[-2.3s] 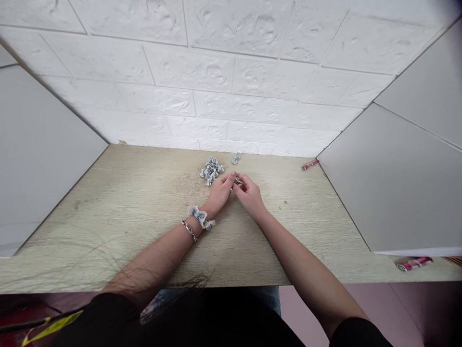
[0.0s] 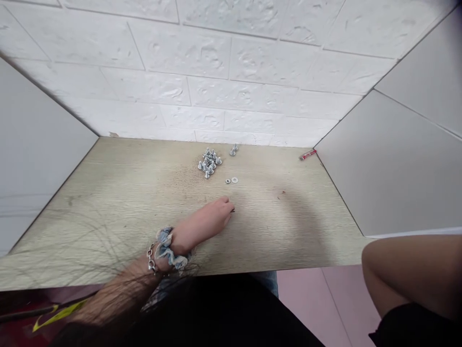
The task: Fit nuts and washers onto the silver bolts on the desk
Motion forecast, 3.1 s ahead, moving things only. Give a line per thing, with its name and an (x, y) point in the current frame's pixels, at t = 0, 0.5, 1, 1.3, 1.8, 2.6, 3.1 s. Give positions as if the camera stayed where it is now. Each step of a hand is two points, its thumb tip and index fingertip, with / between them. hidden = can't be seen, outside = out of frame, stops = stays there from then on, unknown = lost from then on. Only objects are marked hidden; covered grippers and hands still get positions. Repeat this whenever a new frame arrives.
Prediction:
silver bolt: (233, 210) (235, 176) (234, 179) (230, 180) (233, 180) stops
left hand: (229, 213)/(231, 216) (243, 183)/(243, 184) (241, 187)/(242, 183) (236, 184)/(239, 179) (237, 184)/(237, 168) (235, 181)/(236, 170) (234, 181)/(236, 172)

